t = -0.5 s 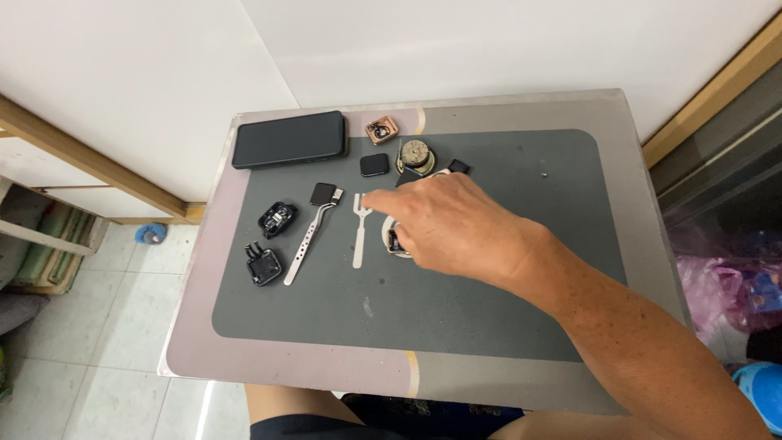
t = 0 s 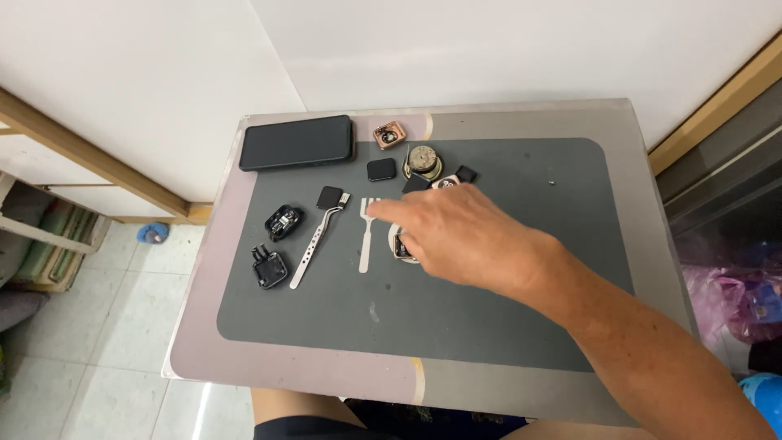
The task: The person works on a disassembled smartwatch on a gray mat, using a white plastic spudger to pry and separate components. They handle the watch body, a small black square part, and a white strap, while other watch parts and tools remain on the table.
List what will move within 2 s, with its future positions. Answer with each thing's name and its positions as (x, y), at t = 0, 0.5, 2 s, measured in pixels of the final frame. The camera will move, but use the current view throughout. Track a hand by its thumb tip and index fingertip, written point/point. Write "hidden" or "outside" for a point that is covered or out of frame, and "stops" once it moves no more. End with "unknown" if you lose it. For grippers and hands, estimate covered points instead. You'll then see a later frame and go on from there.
small black square watch part: (402, 246) (402, 246) (386, 247)
right hand: (409, 235)/(383, 224) (422, 230)/(386, 205) (430, 232)/(377, 196)

